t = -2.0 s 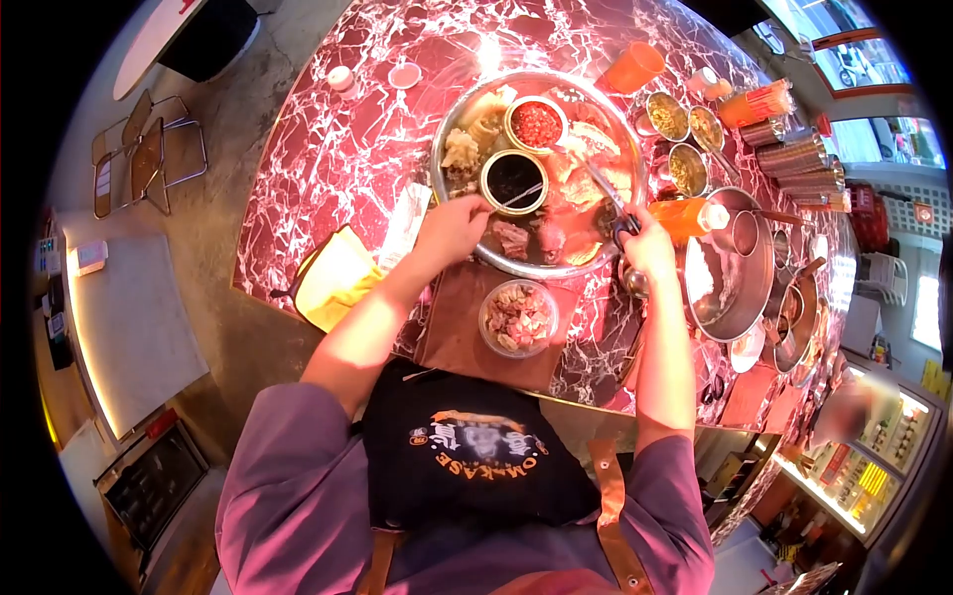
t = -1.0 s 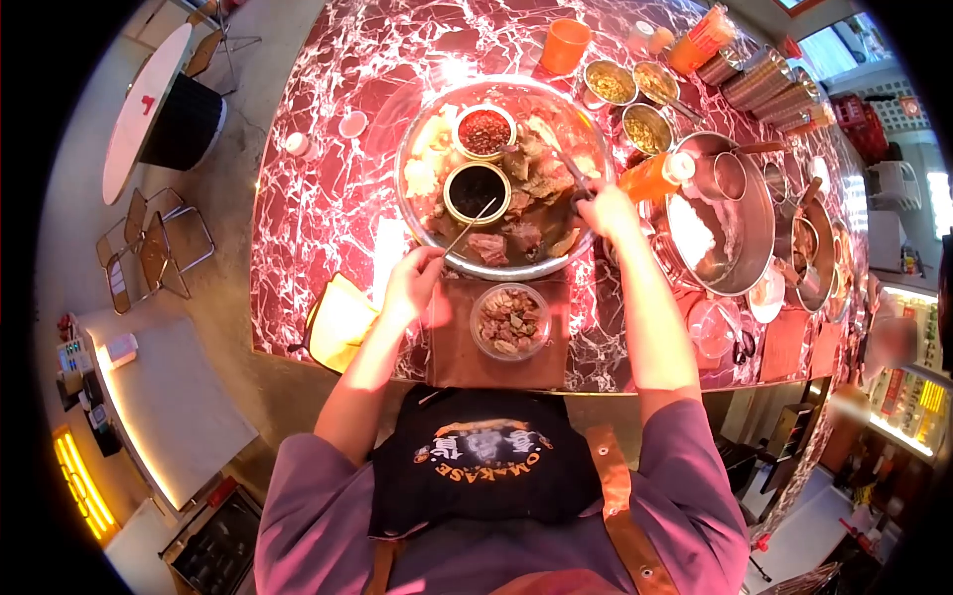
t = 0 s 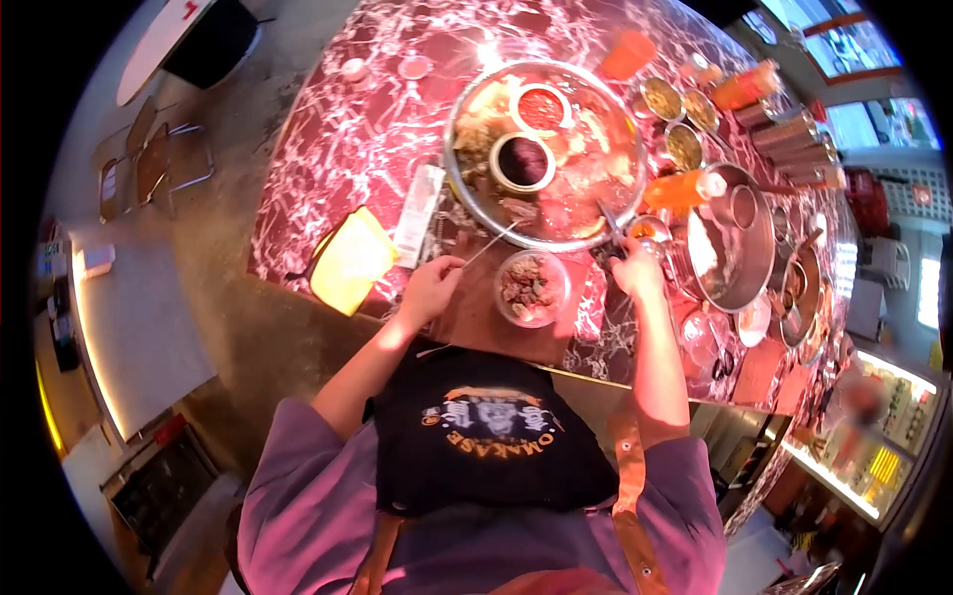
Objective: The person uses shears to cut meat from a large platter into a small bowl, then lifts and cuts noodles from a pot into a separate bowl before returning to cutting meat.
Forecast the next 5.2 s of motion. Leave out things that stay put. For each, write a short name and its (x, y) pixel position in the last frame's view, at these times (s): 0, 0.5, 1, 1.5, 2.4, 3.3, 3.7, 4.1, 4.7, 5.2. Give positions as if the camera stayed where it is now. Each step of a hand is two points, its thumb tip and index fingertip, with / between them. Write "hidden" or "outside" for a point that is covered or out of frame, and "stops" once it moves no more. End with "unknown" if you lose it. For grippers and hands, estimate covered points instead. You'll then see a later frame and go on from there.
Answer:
black-handled kitchen shears: (615, 234) (607, 231) (621, 248) (606, 241) (539, 247) (524, 150) (522, 177) (511, 174) (515, 171) (519, 169)
thin skewer: (487, 247) (423, 174) (444, 166) (461, 159) (476, 242) (461, 170) (451, 169) (453, 171) (450, 175) (440, 180)
left hand: (460, 270)/(463, 263) (415, 195)/(420, 188) (426, 187)/(433, 179) (448, 173)/(450, 170) (455, 266)/(458, 258) (444, 186)/(450, 184) (436, 190)/(441, 184) (441, 195)/(446, 187) (440, 201)/(447, 195) (423, 207)/(425, 202)
right hand: (615, 260)/(626, 242) (608, 262)/(619, 241) (620, 290)/(628, 270) (607, 276)/(614, 251) (558, 280)/(560, 248) (558, 162)/(544, 146) (540, 211)/(542, 173) (529, 210)/(533, 175) (527, 190)/(526, 174) (557, 204)/(537, 171)

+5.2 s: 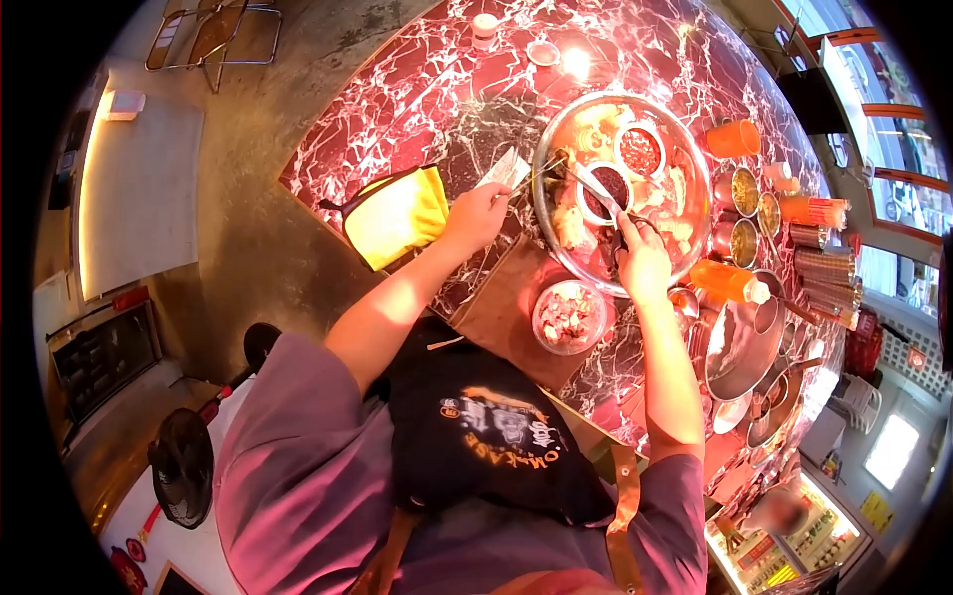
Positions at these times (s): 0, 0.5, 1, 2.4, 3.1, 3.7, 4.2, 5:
black-handled kitchen shears: (608, 204) (607, 215) (610, 216) (604, 207) (621, 237) (589, 373) stops
thin skewer: (530, 178) (544, 179) (548, 169) (551, 165) (557, 164) (541, 322) (553, 328) (533, 339)
left hand: (504, 198)/(504, 193) (516, 192)/(522, 188) (529, 184)/(536, 180) (532, 176)/(538, 174) (536, 174)/(547, 171) (525, 320)/(531, 320) (532, 329)/(541, 332) (511, 337)/(507, 343)
right hand: (628, 252)/(625, 215) (607, 256)/(625, 220) (616, 252)/(617, 221) (610, 248)/(615, 217) (622, 281)/(635, 248) (588, 408)/(603, 379) (585, 419)/(607, 393) (584, 415)/(605, 392)

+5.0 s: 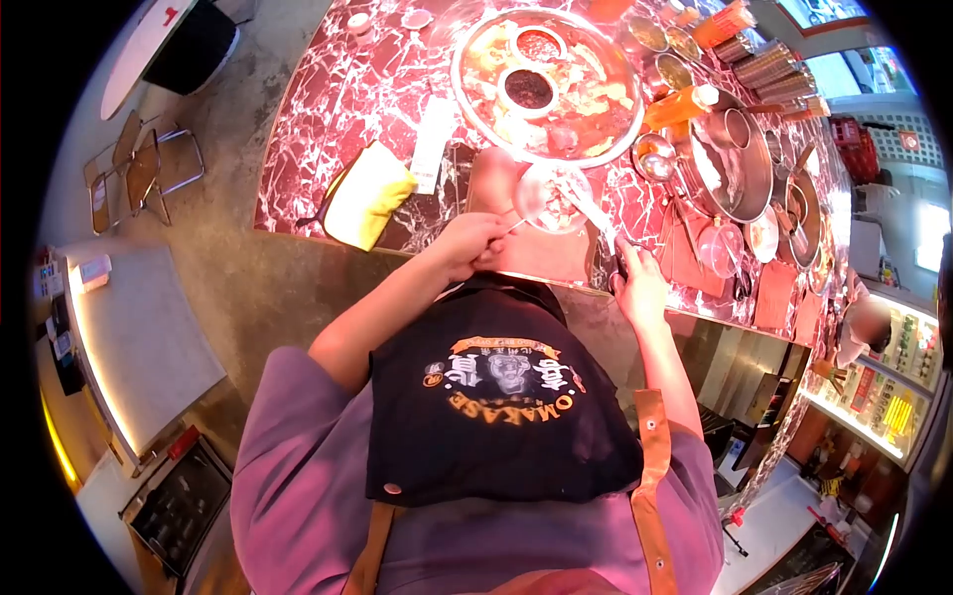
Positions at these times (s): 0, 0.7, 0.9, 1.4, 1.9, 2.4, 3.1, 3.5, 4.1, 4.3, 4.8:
black-handled kitchen shears: (606, 231) (763, 215) (759, 211) (731, 191) (756, 191) (811, 201) (812, 217) (815, 224) (802, 264) (773, 276) (768, 282)
thin skewer: (526, 219) (670, 163) hidden hidden hidden hidden hidden hidden hidden hidden (737, 250)
clump of instant noodles: hidden (707, 171) (707, 171) (708, 169) (731, 168) (782, 172) (786, 192) (786, 195) (774, 248) (749, 263) (745, 257)
left hand: (505, 228)/(504, 234) (660, 163)/(660, 154) (713, 146)/(703, 142) (695, 150)/(685, 148) (729, 154)/(719, 151) (779, 151)/(773, 141) (793, 173)/(786, 165) (792, 170)/(785, 165) (769, 224)/(761, 217) (742, 247)/(735, 240) (734, 254)/(727, 249)
right hand: (619, 279)/(623, 242) (767, 248)/(771, 228) (770, 227)/(766, 212) (738, 202)/(735, 193) (761, 211)/(762, 195) (810, 226)/(816, 203) (812, 242)/(818, 220) (813, 248)/(820, 227) (807, 284)/(807, 268) (785, 289)/(782, 280) (775, 303)/(772, 290)

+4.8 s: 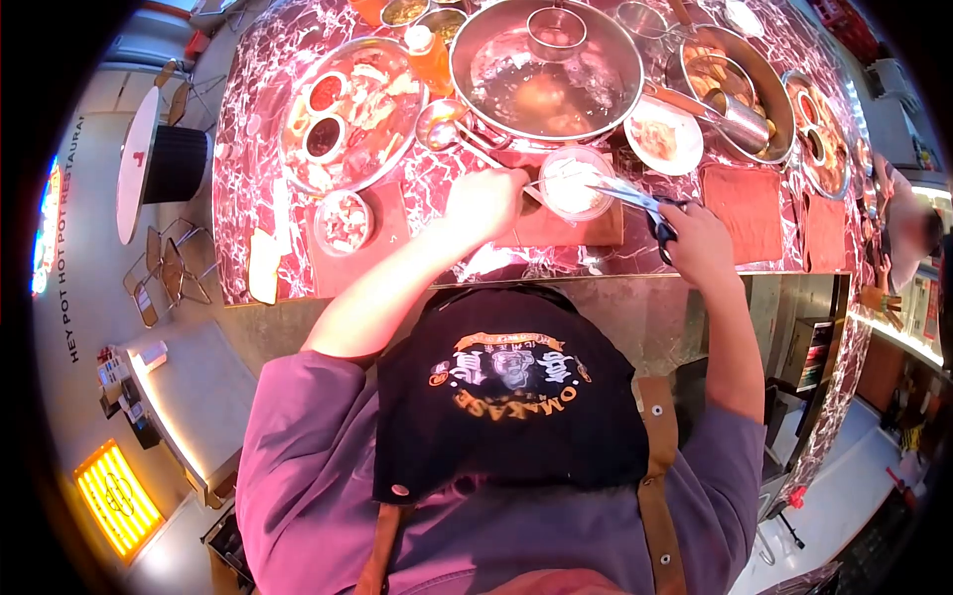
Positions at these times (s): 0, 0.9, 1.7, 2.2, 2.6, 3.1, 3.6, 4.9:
black-handled kitchen shears: (643, 204) (633, 241) (655, 239) (562, 220) (403, 143) (334, 149) (358, 139) (361, 172)
thin skewer: (533, 183) (528, 193) (556, 153) (446, 188) (360, 224) (305, 234) (307, 240) (327, 164)
clear plastic bowl: (576, 183) (576, 183) (580, 185) (439, 195) (420, 194) stops
clump of instant noodles: (573, 184) (579, 183) (582, 189) (439, 197) (420, 196) stops
left hand: (522, 193)/(518, 189) (512, 203)/(510, 196) (552, 192)/(548, 198) (428, 222)/(437, 229) (356, 250)/(370, 250) (303, 259)/(310, 250) (308, 264)/(313, 255) (315, 179)/(323, 173)
right hand: (670, 232)/(658, 213) (650, 277)/(646, 247) (652, 260)/(661, 236) (567, 233)/(566, 200) (435, 168)/(426, 140) (368, 167)/(363, 140) (387, 139)/(382, 129) (387, 196)/(393, 164)

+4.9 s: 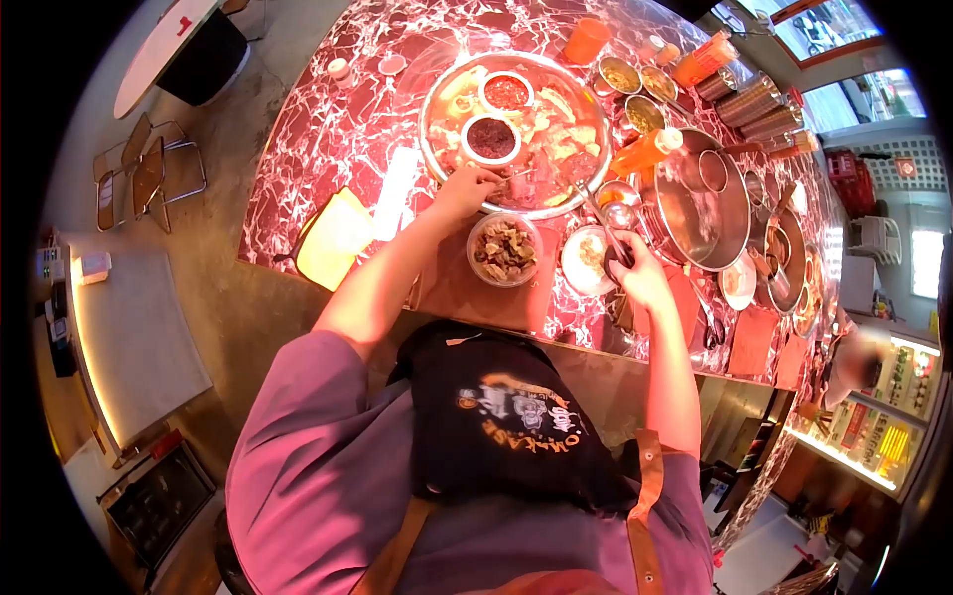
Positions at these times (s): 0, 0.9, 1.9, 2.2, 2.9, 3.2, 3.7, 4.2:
black-handled kitchen shears: (608, 232) (640, 320) (632, 302) (630, 302) (739, 358) (748, 335) (744, 344) (744, 344)
black-handled kitchen shears: (707, 315) (707, 315) (707, 315) (707, 315) (707, 315) (707, 315) (704, 326) (703, 248)
thin skewer: (514, 178) (574, 282) (587, 283) (581, 279) (570, 268) stops
dark chunk of braised meat: (518, 186) (602, 272) (612, 278) (607, 276) (606, 258) stops
left hand: (494, 186)/(499, 182) (551, 292)/(556, 285) (562, 290)/(568, 283) (559, 287)/(562, 280) (547, 281)/(552, 271) stops
right hand: (609, 263)/(616, 235) (645, 344)/(642, 317) (636, 334)/(637, 306) (637, 333)/(639, 305) (733, 371)/(743, 358) (737, 351)/(744, 343) (714, 348)/(716, 338) (710, 255)/(714, 246)

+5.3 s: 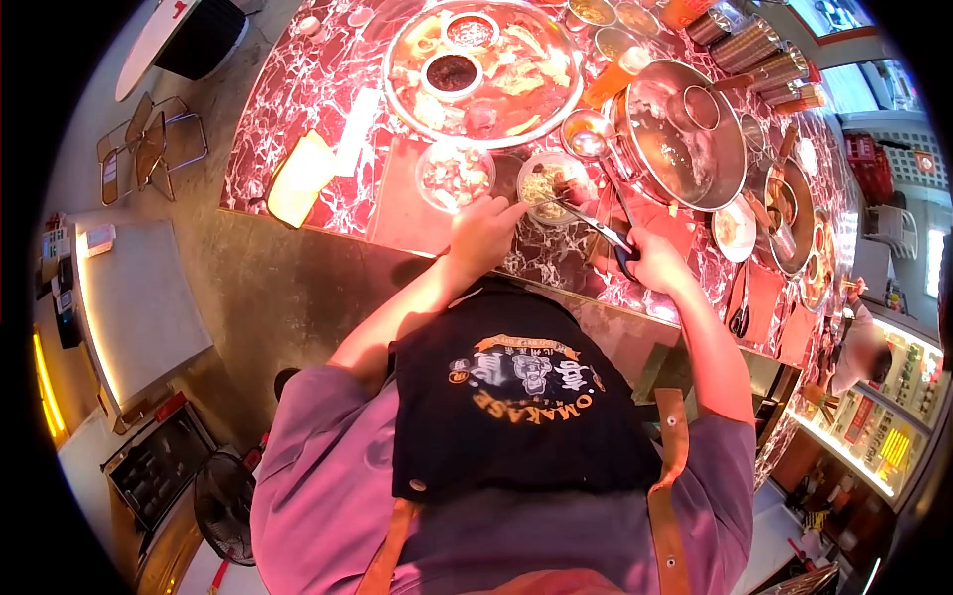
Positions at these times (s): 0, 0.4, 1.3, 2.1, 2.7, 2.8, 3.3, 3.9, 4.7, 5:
left hand: (515, 218)/(525, 206) (516, 209)/(520, 202) (512, 211)/(516, 202) (512, 217)/(517, 211) (511, 221)/(516, 215) (516, 226)/(521, 221) (516, 231)/(516, 226) (508, 233)/(517, 227) (507, 227)/(510, 227) (509, 223)/(512, 219)
right hand: (622, 264)/(634, 249) (609, 253)/(626, 237) (620, 270)/(641, 255) (624, 270)/(640, 258) (606, 275)/(641, 255) (593, 271)/(629, 253) (611, 272)/(619, 269) (586, 276)/(621, 261) (625, 279)/(639, 269) (587, 276)/(622, 259)

